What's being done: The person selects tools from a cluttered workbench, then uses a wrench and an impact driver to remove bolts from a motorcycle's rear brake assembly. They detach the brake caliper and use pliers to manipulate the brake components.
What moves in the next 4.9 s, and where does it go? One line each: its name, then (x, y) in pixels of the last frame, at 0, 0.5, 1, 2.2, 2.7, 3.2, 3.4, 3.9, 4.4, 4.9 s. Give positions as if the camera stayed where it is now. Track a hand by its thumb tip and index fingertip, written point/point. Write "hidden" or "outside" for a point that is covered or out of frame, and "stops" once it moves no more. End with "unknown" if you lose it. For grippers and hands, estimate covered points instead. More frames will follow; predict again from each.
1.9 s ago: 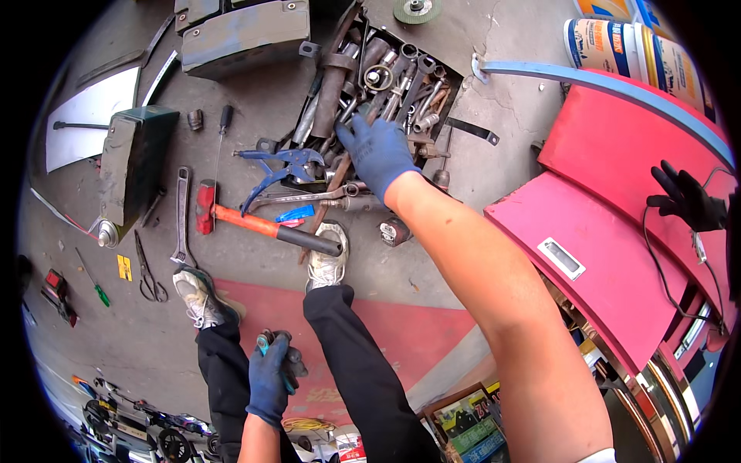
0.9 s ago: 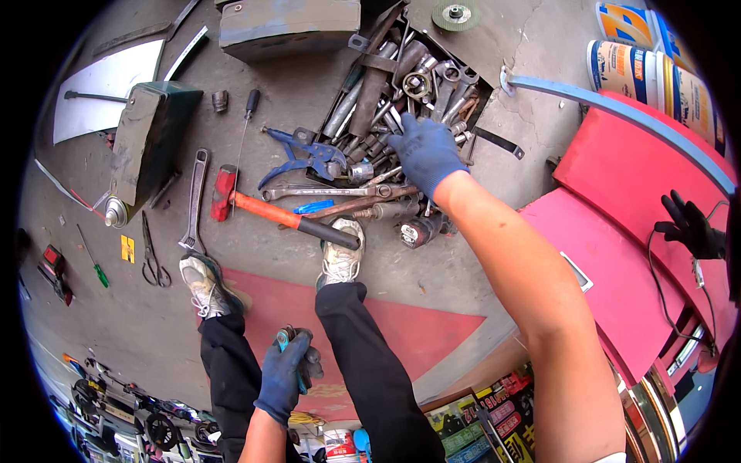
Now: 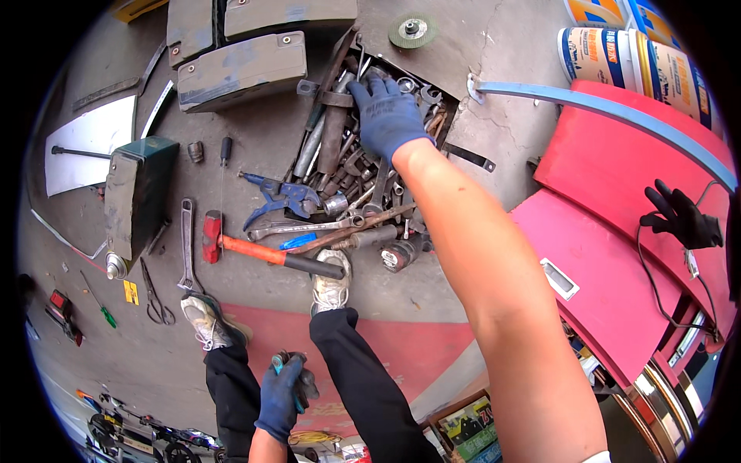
thick rusty tube socket: (332, 131) (332, 131) (332, 131) (351, 209) stops
long grey steel pipe: (310, 145) (310, 145) (310, 145) (339, 178) (345, 171) (327, 124) (326, 118) stops
right hand: (373, 114)/(361, 80) (346, 102)/(345, 94) (349, 105)/(338, 86) (399, 201)/(396, 170) (397, 180)/(389, 154) (362, 102)/(358, 78) (403, 123)/(408, 110) (379, 140)/(400, 128) (395, 189)/(388, 181) (382, 185)/(380, 178)

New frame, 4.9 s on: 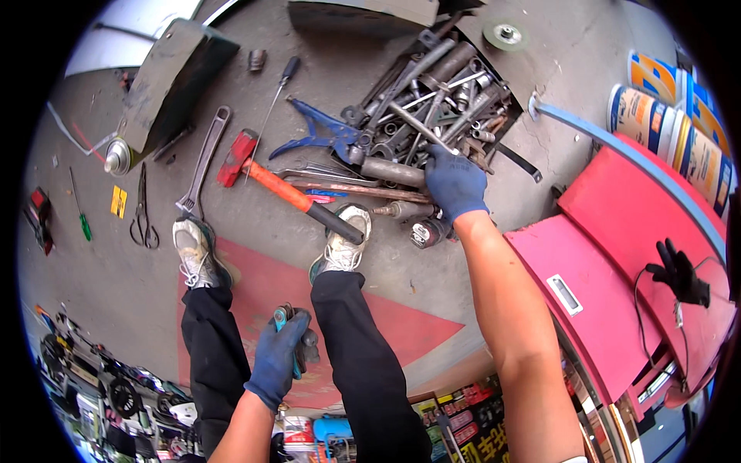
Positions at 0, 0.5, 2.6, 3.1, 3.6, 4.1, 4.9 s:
teal folding hex key set: (295, 340) (287, 338) (294, 341) (296, 341) (294, 343) (261, 333) (287, 339)
long hex bit socket: hidden hidden hidden (441, 185) (415, 224) (289, 331) (308, 347)
left hand: (300, 317)/(307, 318) (291, 316)/(299, 318) (301, 316)/(307, 319) (301, 318)/(306, 320) (299, 321)/(304, 322) (275, 321)/(269, 310) (301, 323)/(302, 323)
right hand: (434, 161)/(431, 155) (423, 154)/(428, 152) (411, 170)/(404, 167) (452, 194)/(439, 189) (425, 228)/(411, 220) (311, 343)/(309, 344) (425, 209)/(429, 198)

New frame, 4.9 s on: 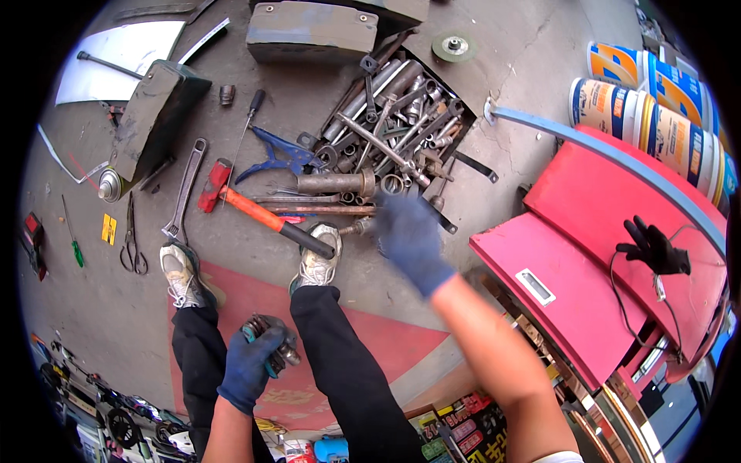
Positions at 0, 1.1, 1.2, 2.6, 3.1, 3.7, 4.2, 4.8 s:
teal folding hex key set: (266, 345) (111, 442) (102, 445) hidden hidden hidden hidden hidden
long hex bit socket: (286, 352) (105, 426) (95, 429) hidden hidden hidden hidden hidden
left hand: (279, 330)/(280, 330) (102, 427)/(100, 421) (94, 431)/(92, 425) unknown
right hand: (387, 219)/(390, 209) outside outside unknown

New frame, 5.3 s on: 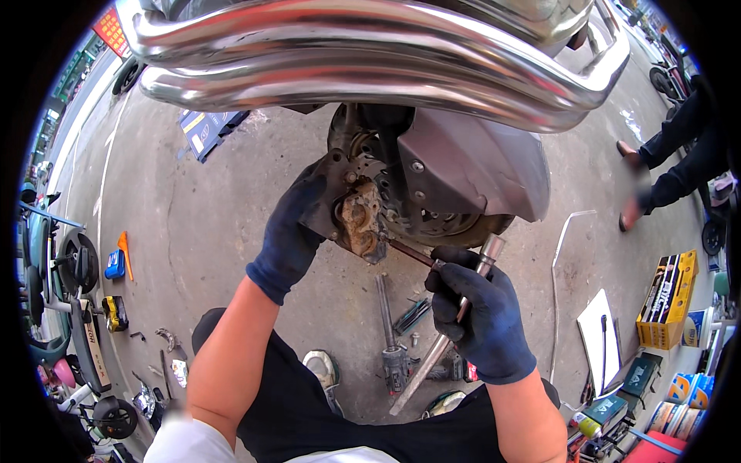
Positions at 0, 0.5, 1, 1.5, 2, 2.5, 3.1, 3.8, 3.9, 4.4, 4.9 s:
steel sliding T-handle wrench: (449, 326) (433, 295) (406, 316) (375, 328) (339, 328) (451, 340) (391, 317) (387, 308) (384, 307) (473, 235) (427, 312)
long hex bit socket: (416, 255) (384, 246) (366, 256) (345, 260) (323, 259) (391, 273) (373, 237) (357, 234) (353, 233) (361, 238) (386, 245)
rusty brake caliper with bracket: (351, 211) (337, 205) (305, 209) (293, 206) (284, 201) (306, 206) (309, 208) (305, 207) (302, 206) (313, 211) (322, 218)
left hand: (311, 178)/(338, 158) (320, 184)/(335, 157) (304, 193)/(312, 149) (291, 161)/(315, 151) (293, 148)/(318, 148) (312, 183)/(326, 161) (321, 197)/(329, 159) (313, 175)/(333, 156) (310, 174)/(332, 158) (320, 191)/(342, 158) (330, 214)/(343, 171)
right hand: (454, 269)/(441, 259) (412, 264)/(406, 264) (400, 274)/(395, 294) (362, 288)/(349, 267) (333, 317)/(327, 245) (399, 317)/(394, 271) (403, 255)/(374, 244) (370, 261)/(365, 234) (360, 266)/(361, 237) (398, 292)/(371, 236) (416, 303)/(399, 239)

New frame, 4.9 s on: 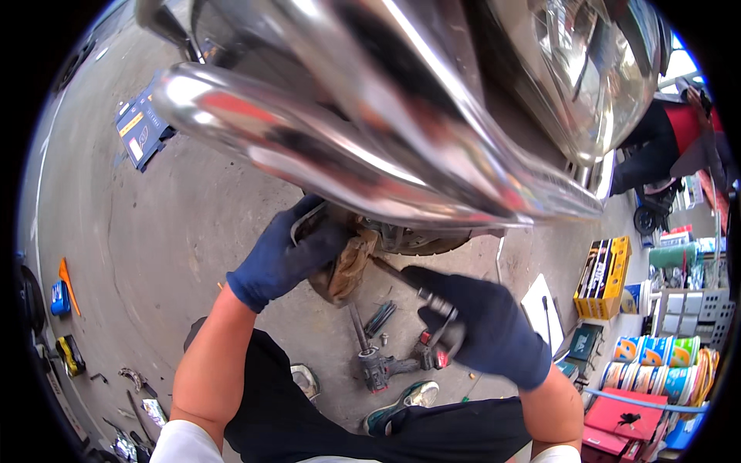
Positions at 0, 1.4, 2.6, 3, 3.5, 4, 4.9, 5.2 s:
steel sliding T-handle wrench: (446, 330) (562, 311) (441, 333) (487, 298) (450, 306) (435, 308) (418, 317) (404, 373)
long hex bit socket: (399, 275) (453, 259) (386, 273) (400, 264) (395, 265) (371, 260) (371, 262) (355, 327)
rusty brake caliper with bracket: (342, 257) (320, 239) (321, 241) (335, 240) (336, 235) (330, 235) (334, 232) (322, 214)
left hand: (342, 249)/(339, 198) (324, 272)/(301, 189) (317, 257)/(320, 186) (331, 261)/(329, 186) (327, 256)/(332, 187) (328, 256)/(335, 186) (328, 247)/(337, 186) (327, 240)/(329, 181)
right hand: (432, 323)/(413, 270) (459, 252)/(442, 255) (403, 299)/(398, 262) (423, 295)/(418, 261) (414, 274)/(380, 250) (394, 290)/(390, 282) (385, 289)/(390, 286) (383, 326)/(373, 321)

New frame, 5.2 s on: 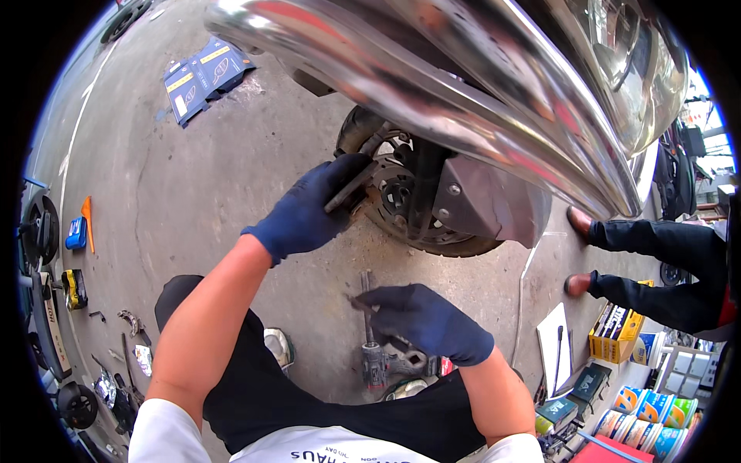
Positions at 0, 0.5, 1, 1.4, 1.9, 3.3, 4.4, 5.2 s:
teal folding hex key set: (392, 315) (392, 315) (389, 317) (433, 302) (472, 306) (454, 299) (497, 283) (469, 265)
steel sliding T-handle wrench: (403, 353) (503, 331) (513, 322) stops
long hex bit socket: (364, 308) (469, 308) (464, 313) hidden hidden hidden hidden hidden
rusty brake caliper with bracket: (353, 188) (362, 208) (360, 202) (376, 184) (380, 184) (384, 190) (378, 217) (389, 218)
left hand: (353, 215)/(366, 156) (356, 232)/(362, 157) (351, 224)/(361, 156) (373, 219)/(372, 154) (373, 218)/(375, 154) (378, 222)/(377, 156) (349, 238)/(364, 164) (365, 242)/(366, 166)
right hand: (394, 313)/(384, 307) (467, 317)/(470, 310) (400, 309)/(394, 300) (440, 309)/(434, 305) (471, 308)/(477, 289) (462, 318)/(456, 313) (469, 255)/(466, 237) (440, 240)/(451, 229)

